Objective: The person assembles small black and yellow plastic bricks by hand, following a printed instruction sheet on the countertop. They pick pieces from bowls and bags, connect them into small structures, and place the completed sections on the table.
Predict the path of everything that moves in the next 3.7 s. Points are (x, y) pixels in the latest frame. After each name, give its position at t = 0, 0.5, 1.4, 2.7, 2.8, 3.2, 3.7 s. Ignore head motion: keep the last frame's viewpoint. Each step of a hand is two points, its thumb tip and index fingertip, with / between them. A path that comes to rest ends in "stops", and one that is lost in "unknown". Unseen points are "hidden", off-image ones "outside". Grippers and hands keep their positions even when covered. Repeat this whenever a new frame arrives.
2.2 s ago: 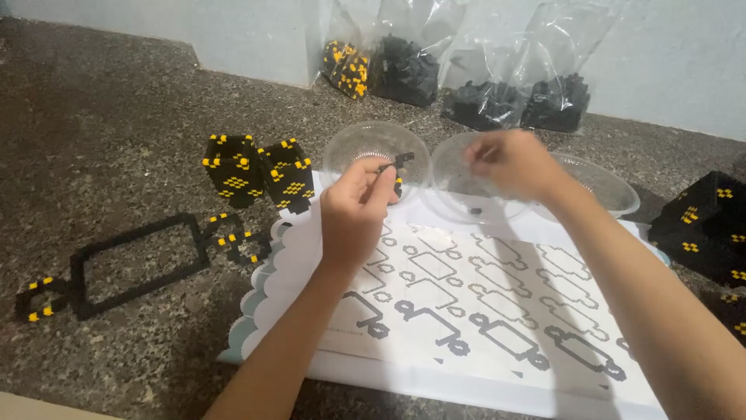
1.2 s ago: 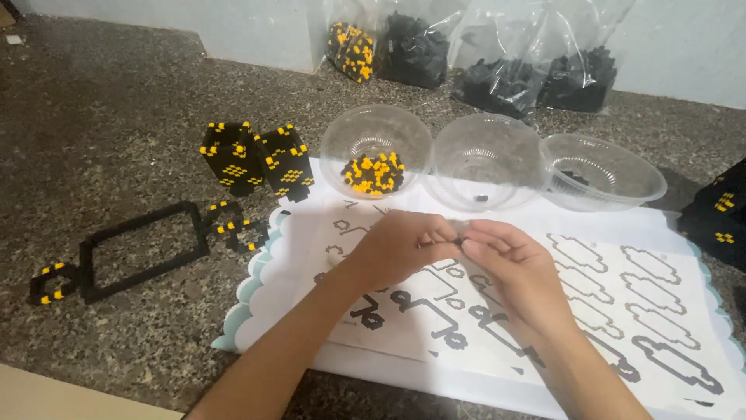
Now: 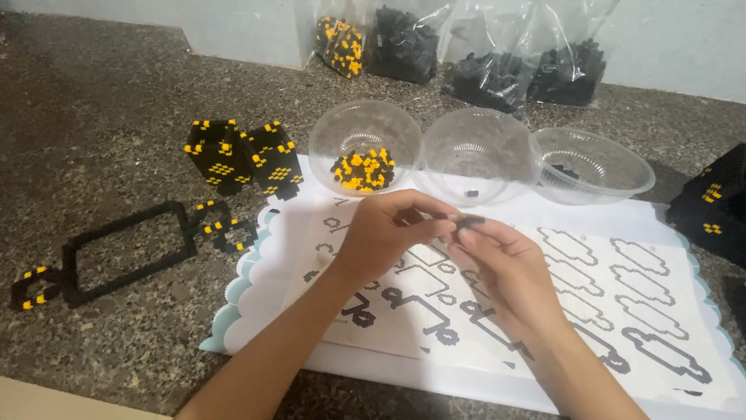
left hand: (452, 225)/(451, 214) (441, 204)/(444, 193) (449, 216)/(450, 206) (446, 217)/(446, 211) stops
right hand: (464, 233)/(455, 221) (480, 223)/(467, 218) (475, 226)/(465, 223) (473, 228)/(464, 228) stops

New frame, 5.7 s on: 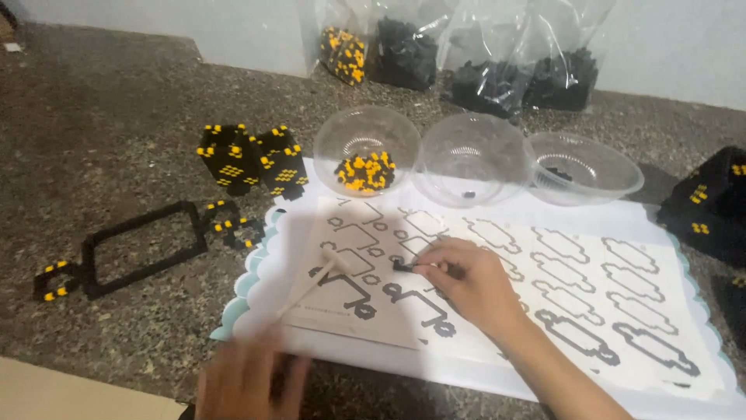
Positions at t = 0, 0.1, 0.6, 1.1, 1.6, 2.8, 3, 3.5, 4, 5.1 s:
small white plastic hammer: (312, 283) (312, 283) (383, 271) (377, 279) (377, 280) (390, 271) (375, 261) (397, 265) (380, 265) (376, 295)
right hand: (419, 270)/(413, 261) (419, 273)/(413, 263) (423, 274)/(415, 277) (422, 274)/(414, 274) (422, 275)/(415, 273) (428, 278)/(419, 254) (430, 275)/(418, 254) (429, 275)/(419, 254) (431, 276)/(418, 254) (436, 277)/(414, 255)

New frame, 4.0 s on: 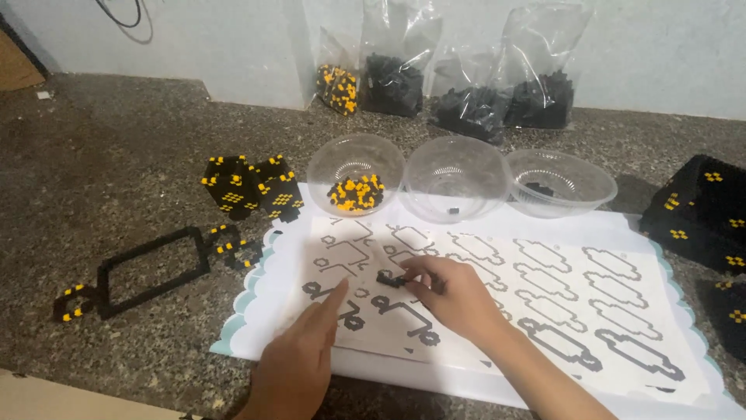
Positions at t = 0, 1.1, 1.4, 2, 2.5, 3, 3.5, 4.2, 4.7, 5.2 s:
small black brick assembly: (393, 280) (396, 286) (390, 284) (393, 287) (396, 277) (453, 221) (447, 224) (452, 226) stops
small white plastic hammer: (359, 275) (352, 302) (362, 306) (376, 295) (309, 261) stops
left hand: (330, 330)/(345, 287) (321, 360)/(348, 310) (337, 361)/(360, 308) (345, 353)/(368, 295) (265, 303)/(302, 272) (446, 226)/(451, 206) (445, 229)/(443, 212) (449, 233)/(442, 220) (444, 237)/(441, 222) (350, 193)/(363, 176)
right hand: (413, 286)/(401, 266) (418, 288)/(397, 267) (417, 289)/(396, 266) (418, 289)/(398, 277) (409, 285)/(398, 273) (465, 239)/(467, 209) (460, 232)/(458, 217) (483, 224)/(462, 221) (457, 235)/(450, 220) (458, 232)/(452, 221)

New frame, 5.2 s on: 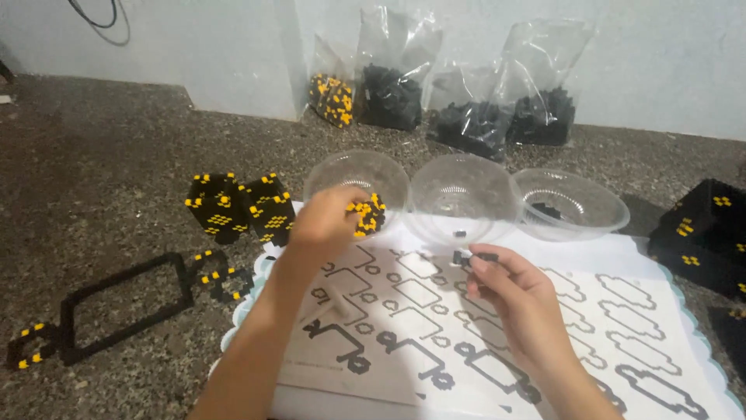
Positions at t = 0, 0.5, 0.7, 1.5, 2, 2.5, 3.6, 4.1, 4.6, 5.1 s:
small black brick assembly: (474, 257) (471, 260) (471, 260) (526, 231) (521, 238) (526, 243) hidden (459, 273) (475, 269) (464, 271)
tiny black brick: (460, 233) (460, 233) (460, 233) (460, 233) (483, 232) (513, 230) hidden (383, 240) (382, 239) (388, 242)
left hand: (351, 216)/(365, 197) (356, 229)/(376, 205) (341, 231)/(384, 200) (375, 205)/(385, 206) (461, 226)/(465, 235) (510, 222)/(510, 221) (457, 289)/(485, 270) (394, 251)/(393, 242) (393, 249)/(396, 239) (397, 252)/(401, 241)
right hand: (476, 266)/(467, 252) (471, 267)/(460, 255) (472, 268)/(463, 254) (530, 232)/(523, 225) (522, 240)/(510, 237) (514, 240)/(507, 235) (453, 282)/(433, 277) (453, 283)/(446, 246) (461, 281)/(463, 250) (462, 274)/(451, 255)

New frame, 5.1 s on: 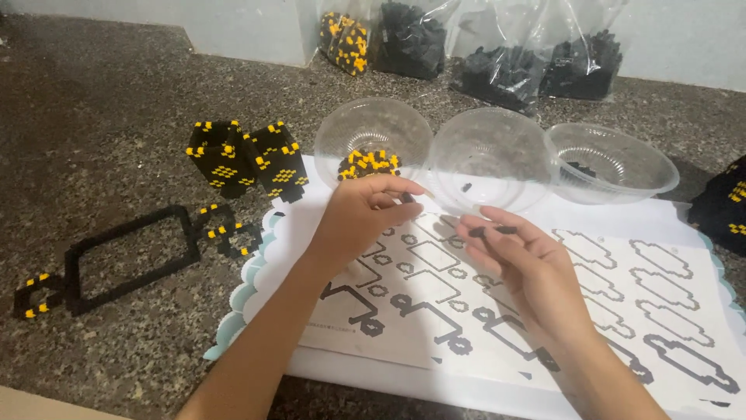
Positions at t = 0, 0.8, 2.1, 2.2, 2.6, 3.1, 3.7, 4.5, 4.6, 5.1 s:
small black brick assembly: (491, 231) (485, 233) (478, 233) (478, 235) (478, 235) (476, 238) (475, 239) (473, 239) (473, 239) (480, 238)
left hand: (417, 208)/(421, 197) (417, 208)/(426, 192) (444, 221)/(453, 207) (451, 227)/(457, 218) (451, 228)/(456, 219) (452, 232)/(454, 224) stops
right hand: (489, 233)/(477, 213) (482, 240)/(480, 223) (481, 245)/(476, 227) (480, 246)/(474, 229) (478, 246)/(473, 232) stops

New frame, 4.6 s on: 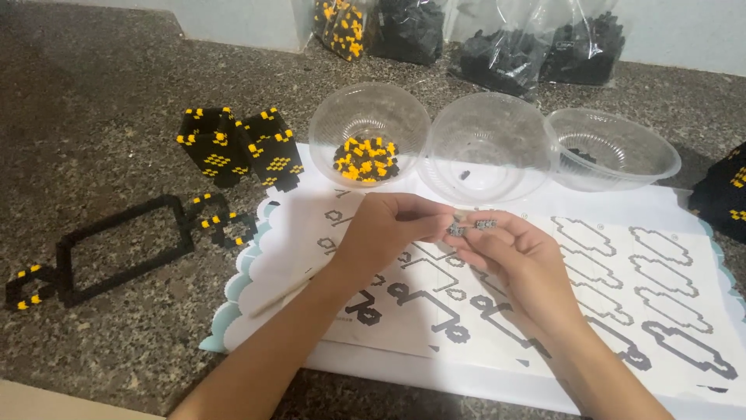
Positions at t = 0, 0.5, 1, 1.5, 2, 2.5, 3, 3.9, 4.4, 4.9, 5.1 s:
small black brick assembly: (471, 228) (478, 226) (478, 227) (478, 225) (432, 271) (426, 283) stops
small white plastic hammer: (291, 292) (291, 292) (291, 292) (291, 292) (291, 292) (321, 296) (394, 290) (387, 296) (382, 304) (395, 296) (402, 301)
left hand: (447, 221)/(451, 215) (452, 222)/(455, 212) (454, 221)/(458, 209) (453, 221)/(459, 211) (313, 289)/(295, 252) (298, 327)/(319, 306) (364, 331)/(358, 339) (353, 329)/(341, 333) (354, 322)/(344, 332) (370, 314)/(369, 329) (379, 315)/(365, 329)
right hand: (471, 235)/(464, 221) (472, 235)/(465, 221) (474, 238)/(464, 220) (475, 234)/(464, 219) (436, 280)/(434, 269) (434, 288)/(426, 274) (435, 290)/(430, 270) (437, 291)/(429, 270) (440, 291)/(431, 269) (454, 281)/(441, 258) (454, 281)/(442, 255)

